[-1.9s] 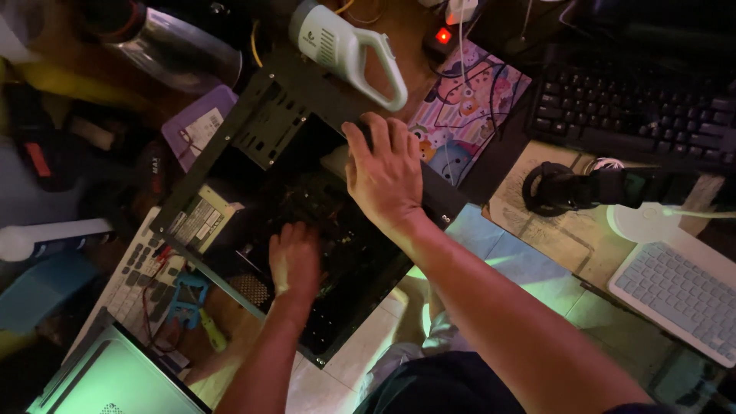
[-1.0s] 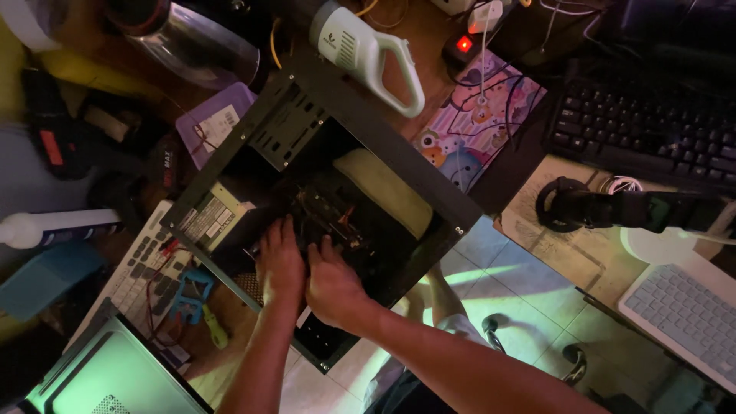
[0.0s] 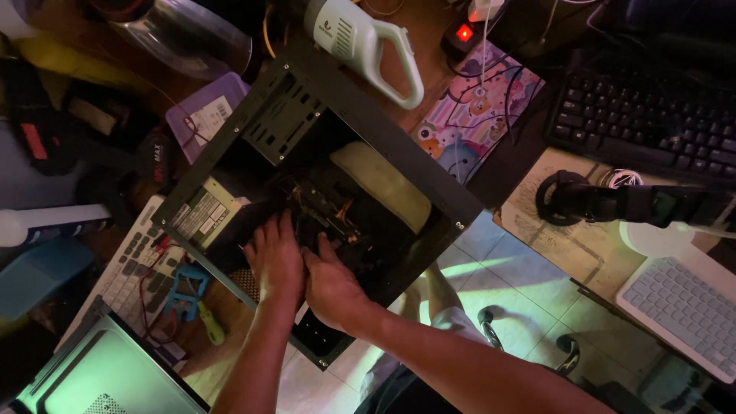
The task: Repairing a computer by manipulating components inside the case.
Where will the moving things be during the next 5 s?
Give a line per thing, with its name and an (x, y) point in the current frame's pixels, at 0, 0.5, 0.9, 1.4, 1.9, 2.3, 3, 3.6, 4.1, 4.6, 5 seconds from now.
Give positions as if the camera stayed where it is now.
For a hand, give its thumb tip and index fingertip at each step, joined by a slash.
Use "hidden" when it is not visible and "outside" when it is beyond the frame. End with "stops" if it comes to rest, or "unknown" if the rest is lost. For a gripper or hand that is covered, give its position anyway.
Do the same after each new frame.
black motherboard with cooler fan: (320, 236) (321, 236) (319, 237) (316, 238) (316, 240) (314, 239) (308, 241) (305, 237) stops
left hand: (294, 245)/(284, 210) (292, 241)/(286, 210) (294, 244)/(287, 210) (295, 243)/(287, 212) (295, 244)/(286, 214) (295, 245)/(285, 214) (305, 257)/(282, 215) (298, 253)/(280, 217) (296, 257)/(275, 219) stops
right hand: (311, 276)/(304, 246) (311, 275)/(300, 244) (313, 275)/(299, 244) (308, 276)/(299, 246) (311, 276)/(300, 250) (311, 275)/(301, 250) (322, 239)/(323, 237) (327, 244)/(327, 240) (336, 260)/(325, 244) (323, 243)/(323, 239) (326, 243)/(323, 240)

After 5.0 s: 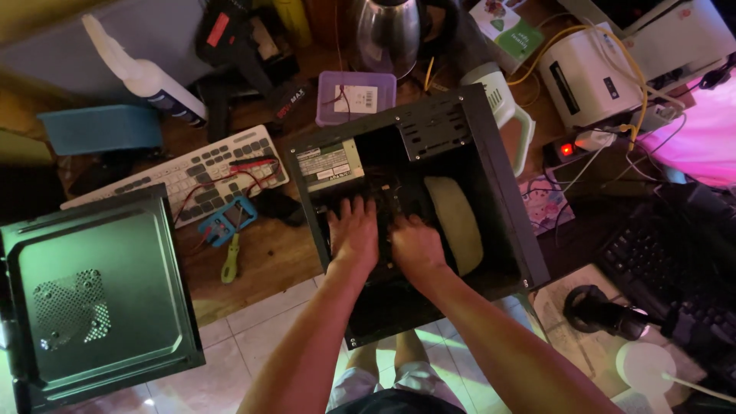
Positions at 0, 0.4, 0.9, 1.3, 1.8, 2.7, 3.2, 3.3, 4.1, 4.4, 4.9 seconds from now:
left hand: (368, 240)/(368, 199) (374, 244)/(368, 197) (369, 237)/(366, 194) (367, 239)/(365, 190) (371, 255)/(348, 238) (363, 245)/(345, 229) (365, 253)/(349, 232) (364, 253)/(348, 233) (355, 240)/(348, 227) (357, 235)/(349, 219) (369, 231)/(329, 203)
right hand: (397, 241)/(395, 237) (395, 255)/(392, 234) (390, 238)/(393, 234) (393, 244)/(396, 239) (387, 238)/(386, 227) (383, 227)/(384, 222) (374, 218)/(376, 211) (374, 218)/(376, 212) (379, 228)/(380, 222) (378, 229)/(380, 223) (381, 229)/(387, 227)

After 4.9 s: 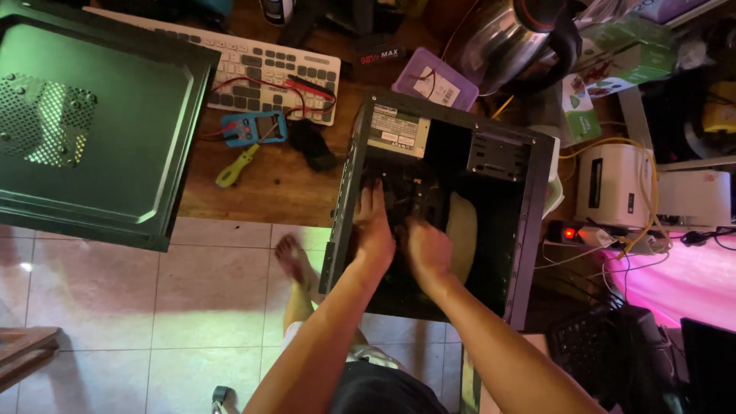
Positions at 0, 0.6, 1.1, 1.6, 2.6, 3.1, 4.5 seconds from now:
black motherboard with cooler fan: (401, 222) (402, 223) (402, 222) (408, 222) (410, 282) stops
left hand: (392, 226)/(375, 179) (385, 197)/(396, 177) (381, 201)/(390, 179) (390, 215)/(396, 183) (470, 319)/(484, 287) (452, 312)/(469, 283) (441, 303)/(455, 272)
right hand: (403, 230)/(407, 231) (415, 228)/(411, 232) (418, 228)/(412, 231) (416, 229)/(419, 223) outside outside outside

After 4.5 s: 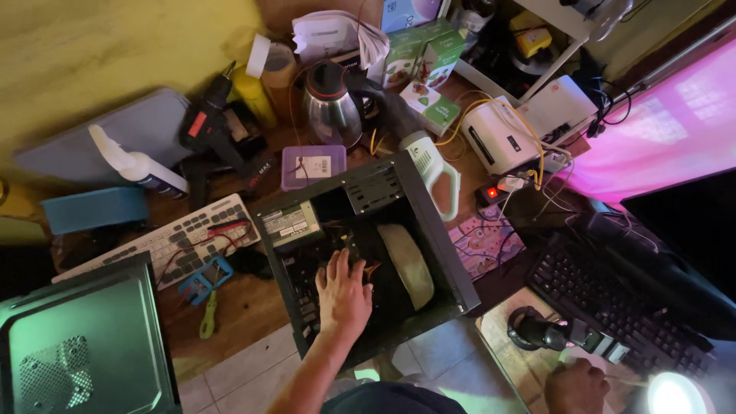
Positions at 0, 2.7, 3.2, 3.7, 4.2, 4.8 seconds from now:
white gooseneck desk lamp: (630, 382) (610, 409) (610, 409) (478, 250) (405, 161) (357, 160)
left hand: (369, 287)/(360, 259) (342, 276)/(323, 236) (338, 277)/(322, 237) (338, 271)/(321, 234) (297, 238)/(281, 209) (297, 258)/(275, 226)

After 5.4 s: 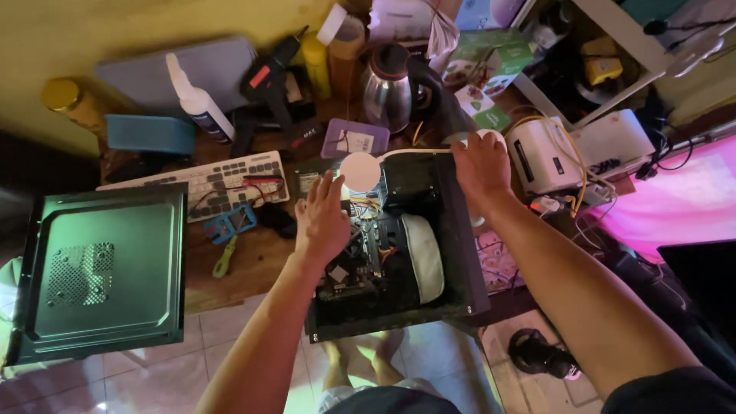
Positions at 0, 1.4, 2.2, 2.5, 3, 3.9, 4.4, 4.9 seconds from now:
black motherboard with cooler fan: (352, 256) (352, 256) (366, 244) (362, 237) (364, 237) (370, 232) (371, 227) (376, 227)
left hand: (340, 214)/(337, 174) (366, 273)/(364, 251) (373, 250)/(337, 219) (372, 245)/(342, 217) (373, 240)/(349, 208) (367, 233)/(351, 208) (375, 230)/(353, 207) (380, 227)/(363, 215)
right hand: (464, 159)/(461, 148) (454, 159)/(449, 149) (389, 238)/(386, 230) (380, 231)/(379, 223) (379, 217)/(378, 214) (369, 208)/(382, 214) (368, 203)/(370, 202) (366, 200)/(374, 201)

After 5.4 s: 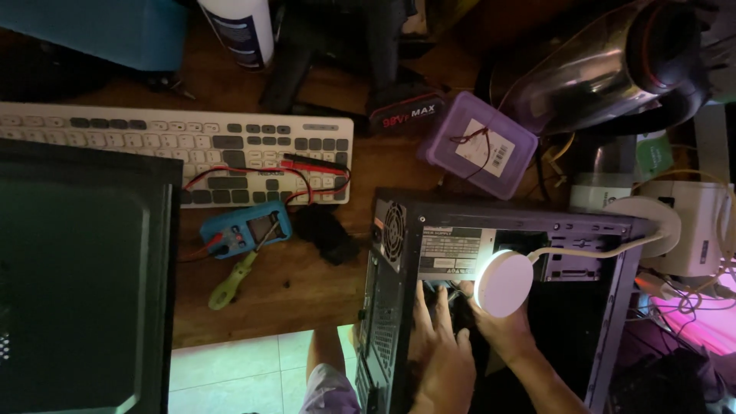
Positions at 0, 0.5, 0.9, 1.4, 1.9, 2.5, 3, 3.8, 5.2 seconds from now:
left hand: (467, 331)/(438, 287) (442, 332)/(433, 286) (434, 332)/(428, 279) (426, 305)/(426, 274) (436, 308)/(428, 272) (437, 313)/(429, 272) (435, 306)/(428, 273) (446, 313)/(430, 274) (435, 313)/(429, 275)
right hand: (463, 283)/(473, 278) (467, 285)/(479, 281) (455, 286)/(467, 282) (457, 289)/(452, 276) (460, 285)/(451, 273) (466, 285)/(458, 274) (464, 282)/(455, 270) (466, 285)/(456, 270) (466, 290)/(447, 274)

